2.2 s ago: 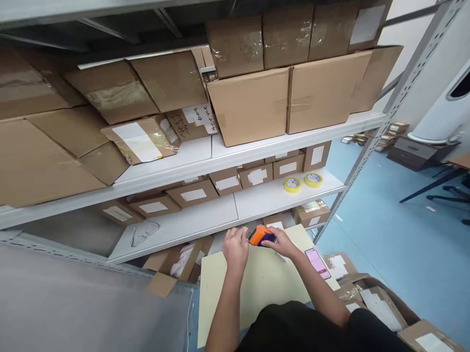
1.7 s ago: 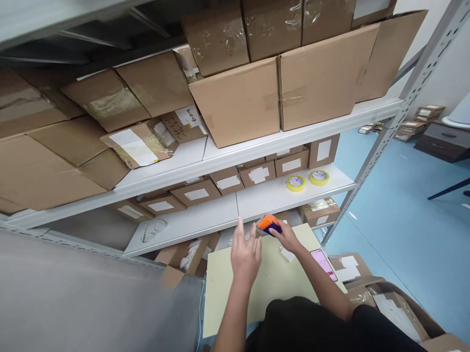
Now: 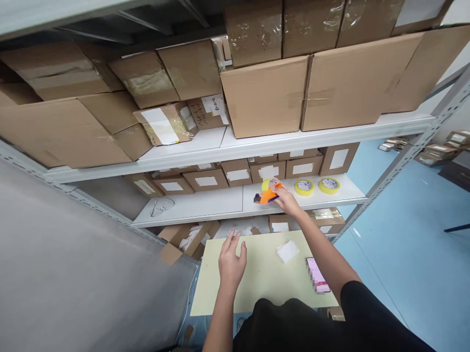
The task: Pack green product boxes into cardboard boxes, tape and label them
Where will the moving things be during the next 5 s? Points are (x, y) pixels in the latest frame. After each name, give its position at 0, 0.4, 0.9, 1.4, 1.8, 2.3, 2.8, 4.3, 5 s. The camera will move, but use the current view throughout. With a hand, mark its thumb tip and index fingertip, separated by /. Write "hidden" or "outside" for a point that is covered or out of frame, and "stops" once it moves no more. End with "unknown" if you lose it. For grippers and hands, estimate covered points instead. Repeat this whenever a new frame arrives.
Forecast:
orange and blue tape dispenser: (269, 193) (266, 212) (269, 217) (265, 218) (263, 221) (269, 212) (274, 197) (282, 197) (282, 197)
left hand: (241, 243)/(241, 232) (241, 216)/(245, 221) (247, 207)/(246, 207) (262, 227)/(264, 222) (260, 231)/(262, 221) (250, 236)/(251, 223) (244, 242)/(246, 229) (153, 333)/(142, 318) outside
right hand: (272, 199)/(270, 194) (269, 220)/(268, 215) (272, 227)/(271, 222) (270, 223)/(267, 220) (270, 220)/(268, 224) (271, 213)/(271, 213) (277, 202)/(278, 198) (188, 288)/(183, 274) outside

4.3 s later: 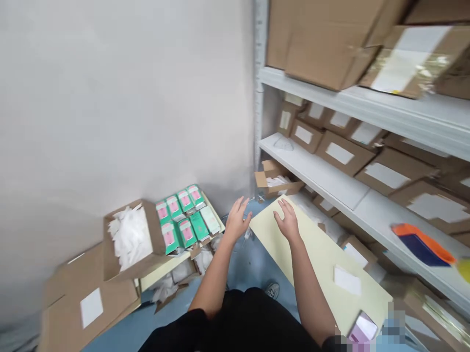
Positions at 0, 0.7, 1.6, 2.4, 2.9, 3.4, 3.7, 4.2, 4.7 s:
green and pink product box: (170, 236) (170, 236) (172, 240) (198, 217) (264, 222) (298, 237) (296, 241) (292, 233) (295, 222)
left hand: (249, 213)/(248, 199) (174, 249)/(171, 240) unknown
right hand: (275, 212)/(276, 201) (173, 235)/(174, 226) (170, 246)/(175, 240) (195, 228)/(202, 219) (260, 235)/(265, 227) (298, 247)/(298, 241) (301, 250)/(300, 249) (298, 238)/(294, 239) (298, 220)/(301, 219)

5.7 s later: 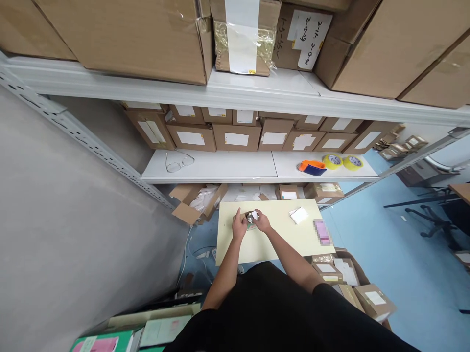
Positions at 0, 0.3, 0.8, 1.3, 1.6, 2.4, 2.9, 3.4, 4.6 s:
pale green bottle: hidden (251, 218) (251, 218) (256, 208) (264, 201) (258, 201) (271, 198) (290, 205) (260, 213)
left hand: (245, 220)/(239, 208) (251, 228)/(249, 213) (253, 228)/(250, 213) unknown
right hand: (253, 220)/(253, 211) (259, 217)/(259, 211) (251, 225)/(251, 218) (258, 203)/(263, 197) (267, 189)/(272, 184) (260, 219)/(264, 193) (271, 217)/(282, 187) (291, 220)/(294, 191) (264, 225)/(263, 201)

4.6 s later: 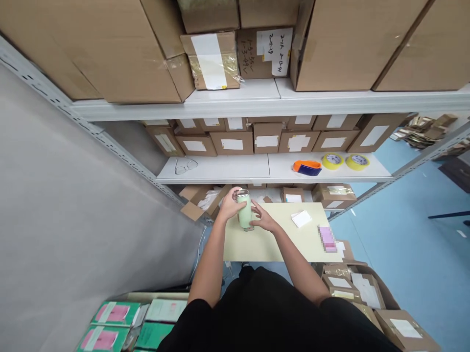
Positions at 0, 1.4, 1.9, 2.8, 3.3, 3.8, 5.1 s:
orange and blue tape dispenser: (307, 168) (307, 168) (307, 168) (307, 168) (300, 166) (322, 177) (305, 244)
green and pink product box: (248, 227) (243, 224) (237, 215) stops
left hand: (245, 203)/(241, 188) (239, 221)/(237, 219) (235, 214)/(235, 211) (268, 196)/(264, 183) (255, 212)/(253, 200) (267, 203)/(266, 192) (268, 259)/(258, 235)
right hand: (250, 222)/(253, 200) (247, 218)/(246, 222) (239, 214)/(239, 214) (290, 188)/(295, 176) (306, 172)/(305, 166) (323, 186)/(325, 182) (305, 248)/(303, 244)

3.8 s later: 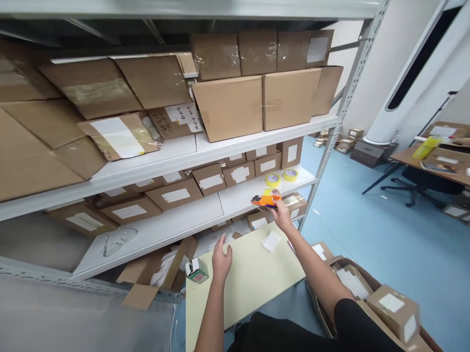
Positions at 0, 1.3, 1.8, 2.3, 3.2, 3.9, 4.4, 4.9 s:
orange and blue tape dispenser: (267, 200) (286, 269) (290, 271) stops
left hand: (228, 246)/(225, 234) (221, 325)/(205, 300) unknown
right hand: (270, 208)/(271, 204) (286, 276)/(283, 272) (251, 311)/(248, 307) outside unknown

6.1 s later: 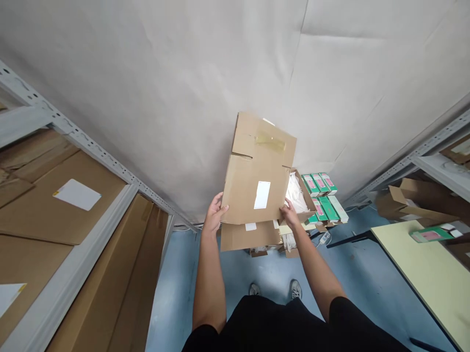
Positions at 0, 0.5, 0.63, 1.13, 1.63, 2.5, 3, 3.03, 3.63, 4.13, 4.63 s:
brown cardboard box with white label: (258, 171) (323, 174) (352, 178) outside (460, 248) outside outside outside outside outside outside
left hand: (229, 206)/(224, 192) (293, 200)/(289, 181) (318, 200)/(313, 181) (415, 213)/(410, 197) (465, 228)/(468, 225) outside outside outside outside outside/(461, 234) (467, 235)/(453, 233)

